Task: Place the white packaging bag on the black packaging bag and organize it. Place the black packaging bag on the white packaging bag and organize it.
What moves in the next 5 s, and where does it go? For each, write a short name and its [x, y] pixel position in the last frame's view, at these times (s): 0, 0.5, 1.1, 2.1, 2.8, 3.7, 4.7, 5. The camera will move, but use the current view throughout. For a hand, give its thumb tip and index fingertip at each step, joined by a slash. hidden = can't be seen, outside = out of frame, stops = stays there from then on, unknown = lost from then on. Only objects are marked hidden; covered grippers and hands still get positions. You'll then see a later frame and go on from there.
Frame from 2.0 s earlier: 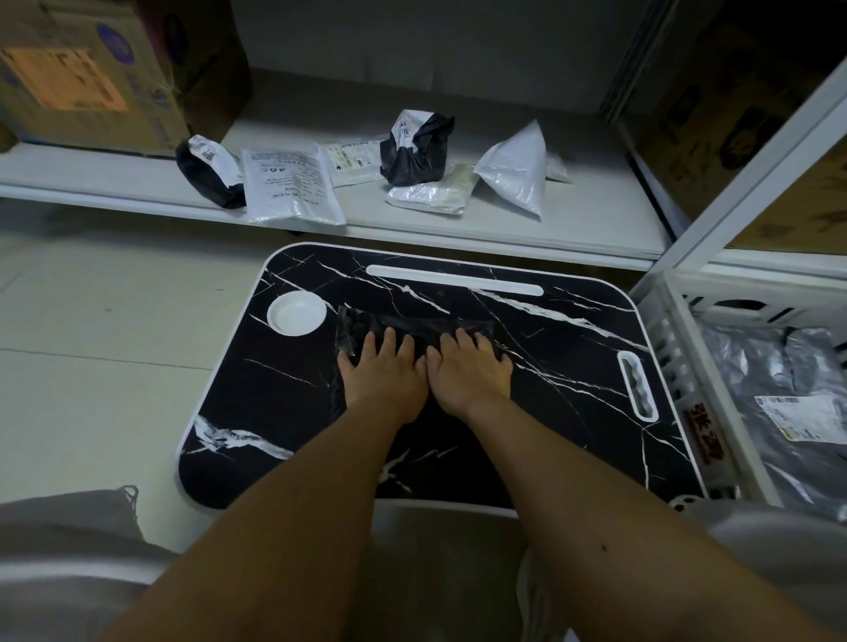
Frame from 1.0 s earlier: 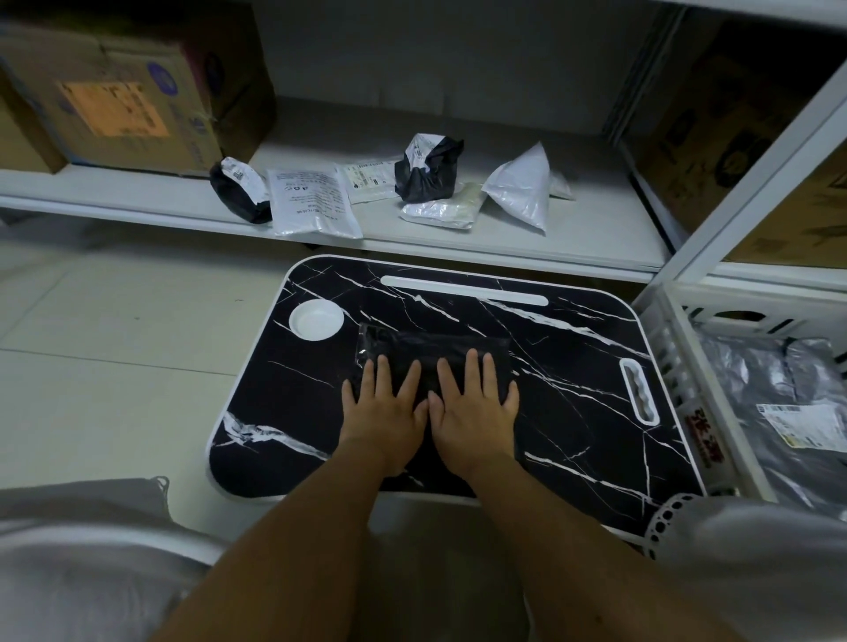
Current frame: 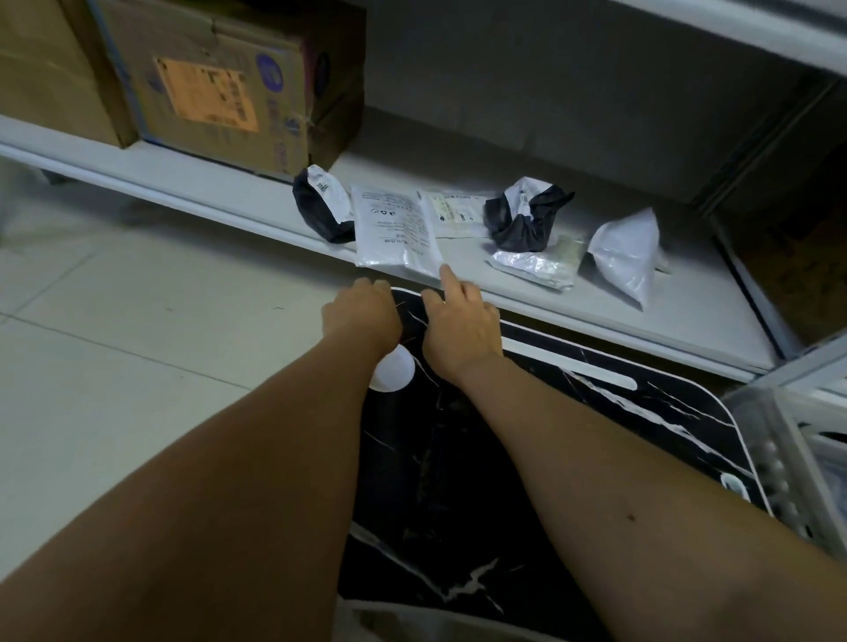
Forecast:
white packaging bag with printed label: [394, 232] [393, 224] [528, 290] [567, 468] [539, 467] [514, 464] [515, 477] [515, 477]
left hand: [383, 313]/[378, 294] [376, 307]/[373, 294] [450, 364]/[480, 300] [557, 512]/[568, 447] [545, 471]/[531, 432] [511, 455]/[503, 413] [480, 290]/[466, 276] [451, 302]/[450, 274]
right hand: [434, 325]/[427, 294] [397, 307]/[394, 257] [570, 346]/[560, 310] [569, 513]/[575, 449] [556, 463]/[544, 437] [524, 450]/[515, 419] [521, 273]/[521, 239] [496, 255]/[497, 223]

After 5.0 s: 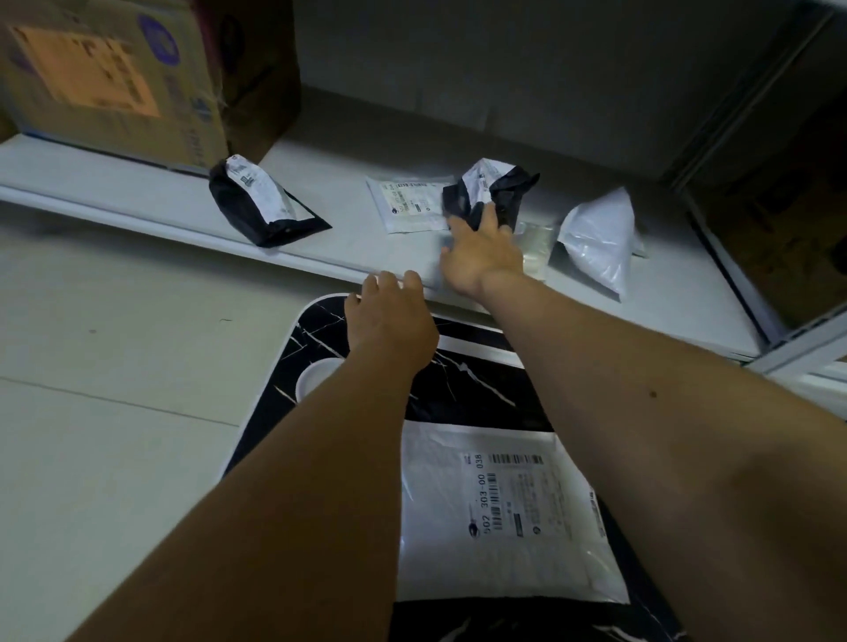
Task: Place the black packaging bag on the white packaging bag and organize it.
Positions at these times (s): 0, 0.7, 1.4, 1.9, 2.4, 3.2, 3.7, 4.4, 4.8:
white packaging bag with printed label: [500, 511] [500, 511] [500, 511] [502, 504] [585, 433] stops
black packaging bag with white label: [488, 195] [452, 205] [531, 518] [529, 506] [493, 474] [512, 472] [498, 473] stops
left hand: [406, 310]/[403, 276] [384, 319]/[386, 264] [477, 540]/[462, 454] [502, 530]/[484, 439] [475, 534]/[480, 457] [445, 433]/[422, 414] [422, 435]/[392, 413] [501, 458]/[474, 399] [468, 485]/[469, 417]
right hand: [456, 251]/[456, 213] [501, 252]/[497, 188] [609, 617]/[571, 549] [533, 584]/[515, 508] [480, 513]/[487, 442] [633, 446]/[623, 456] [609, 414]/[616, 401] [528, 452]/[558, 407] [487, 515]/[480, 445]

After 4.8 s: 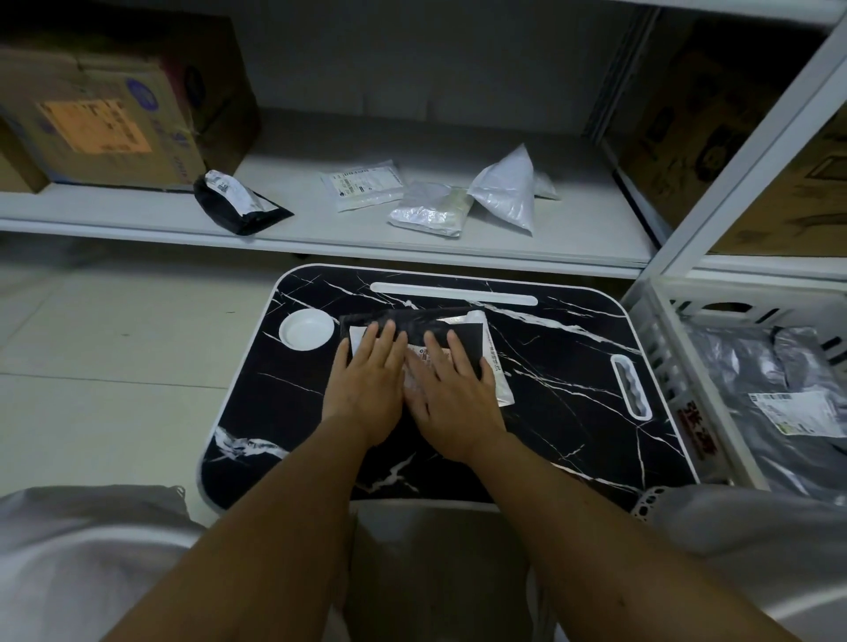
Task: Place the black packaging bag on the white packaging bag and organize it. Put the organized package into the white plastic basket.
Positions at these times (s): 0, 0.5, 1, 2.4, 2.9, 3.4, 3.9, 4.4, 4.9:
flat black packaging bag: [347, 326] [347, 326] [340, 338] [740, 386] outside hidden hidden hidden hidden
white packaging bag with printed label: [492, 364] [492, 364] [474, 323] [576, 239] [825, 367] hidden hidden hidden hidden
black packaging bag with white label: [421, 360] [407, 362] [414, 367] [667, 284] outside outside [823, 558] [829, 572] outside
left hand: [402, 369]/[399, 324] [392, 368]/[380, 338] [366, 363]/[329, 359] [617, 263]/[543, 270] outside/[802, 403] [840, 565]/[809, 547] [796, 547]/[803, 498] [802, 534]/[797, 491] [823, 512]/[810, 475]
right hand: [410, 379]/[409, 342] [403, 361]/[406, 334] [466, 339]/[497, 333] [722, 287]/[719, 301] outside outside [739, 533]/[765, 476] [719, 553]/[761, 499] [788, 514]/outside

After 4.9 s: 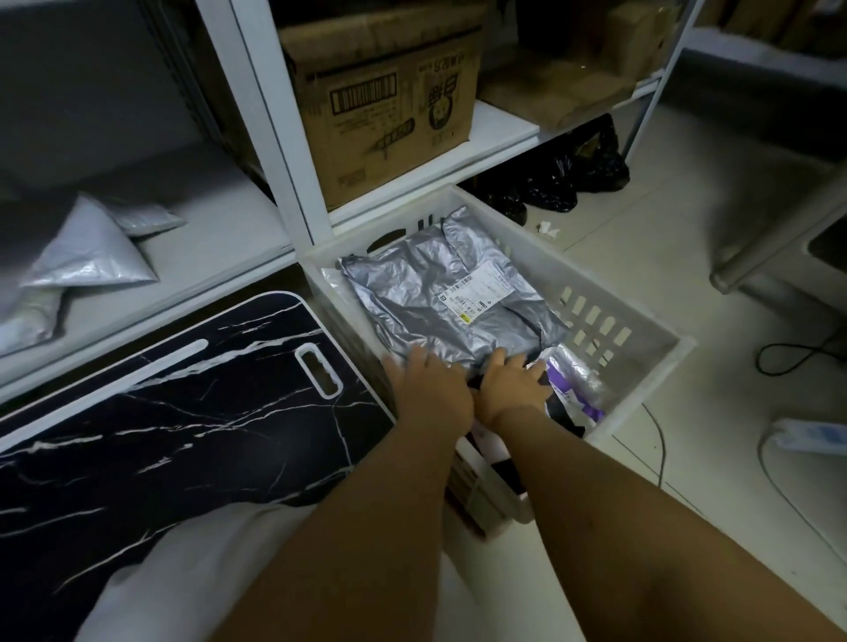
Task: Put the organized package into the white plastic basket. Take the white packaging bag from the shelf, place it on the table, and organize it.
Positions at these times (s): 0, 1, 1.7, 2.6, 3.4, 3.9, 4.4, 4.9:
long white packaging bag: [90, 245] [90, 245] [81, 243] [130, 384] [122, 474] [127, 457] [120, 468] [131, 462]
left hand: [464, 385]/[456, 356] outside [12, 383]/[22, 364] [14, 500]/[31, 473] [49, 508]/[18, 463] [122, 528]/[87, 479] [113, 494]/[96, 471] [183, 504]/[117, 458]
right hand: [473, 388]/[504, 348] [67, 339]/[87, 325] [64, 316]/[41, 281] [85, 502]/[96, 456] [86, 490]/[73, 435] [106, 518]/[96, 463] [110, 454]/[102, 428] [124, 457]/[123, 430]

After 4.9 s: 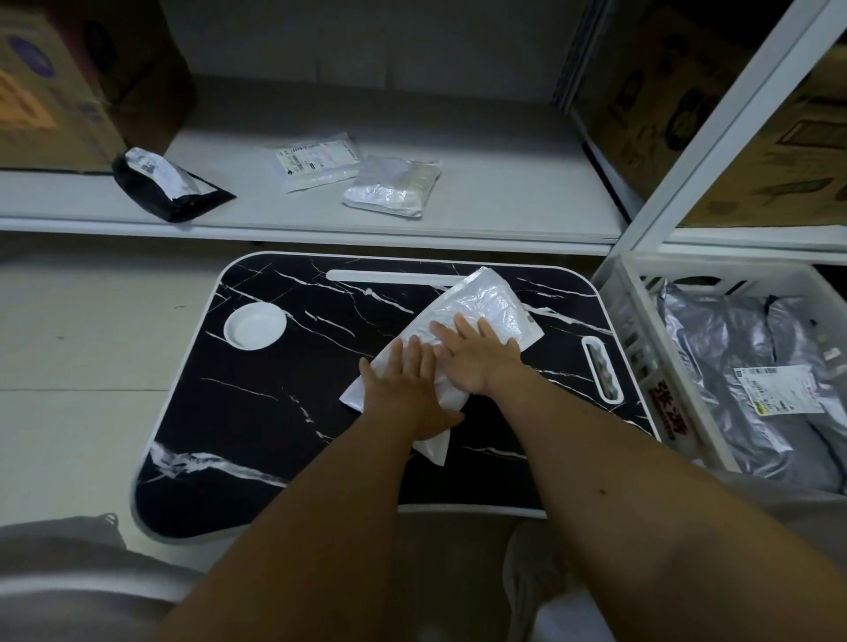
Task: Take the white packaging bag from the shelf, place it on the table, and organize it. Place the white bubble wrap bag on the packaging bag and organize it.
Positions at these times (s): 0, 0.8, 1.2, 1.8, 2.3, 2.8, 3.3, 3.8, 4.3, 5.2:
white bubble wrap bag: [392, 187] [392, 187] [392, 187] [392, 187] [392, 187] [392, 187] [388, 181] [386, 199] [386, 199] [400, 256]
left hand: [465, 410]/[426, 339] [432, 366]/[422, 328] [427, 350]/[411, 329] [433, 341]/[394, 308] [414, 355]/[380, 317] [388, 296]/[386, 260] [375, 278]/[372, 252] [361, 304]/[360, 280] [364, 291]/[365, 261] [350, 329]/[362, 298]
right hand: [437, 343]/[433, 319] [429, 365]/[425, 332] [431, 342]/[432, 316] [460, 335]/[485, 306] [468, 342]/[502, 317] [417, 284]/[426, 261] [417, 249]/[410, 213] [430, 299]/[428, 259] [426, 288]/[414, 256] [442, 323]/[434, 270]

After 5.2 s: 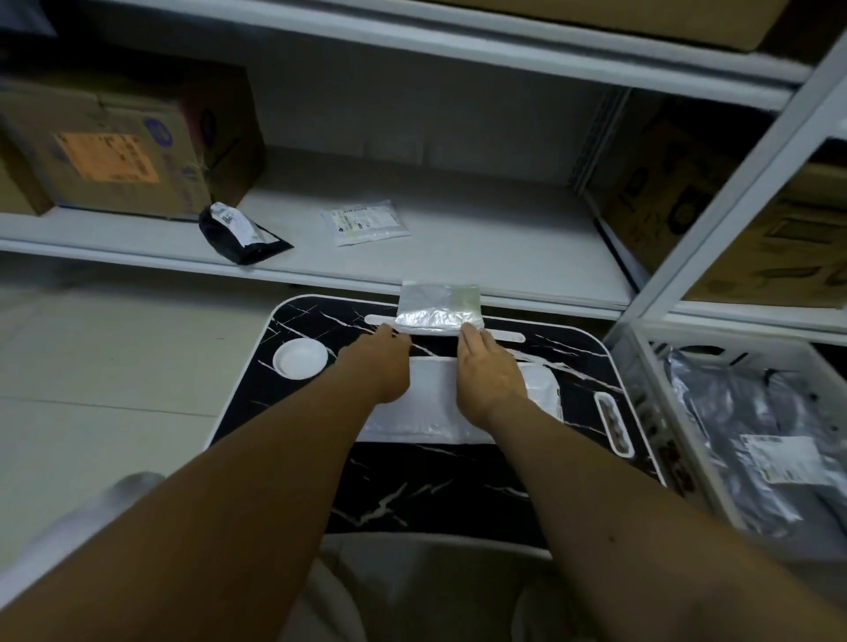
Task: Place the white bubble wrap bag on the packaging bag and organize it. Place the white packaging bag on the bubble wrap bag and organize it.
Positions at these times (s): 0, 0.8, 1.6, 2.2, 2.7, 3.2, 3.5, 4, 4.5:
white bubble wrap bag: [439, 307] [451, 401] [451, 396] [447, 399] [449, 406] [460, 412] stops
small white labeled packet: [364, 222] [364, 222] [364, 222] [364, 222] [364, 222] [364, 222] [364, 222] [363, 222] [327, 219]
left hand: [390, 367]/[400, 341] [444, 421]/[425, 373] [447, 423]/[437, 383] [448, 399]/[442, 364] [435, 395]/[424, 373] [362, 325]/[358, 311] [340, 301]/[334, 284] [318, 286]/[314, 258] [310, 284]/[306, 258]
right hand: [470, 368]/[465, 321] [481, 440]/[481, 403] [455, 429]/[459, 394] [451, 393]/[452, 363] [447, 388]/[453, 371] [418, 320]/[422, 314] [372, 289]/[377, 282] [328, 257]/[327, 247] [331, 263]/[347, 257]

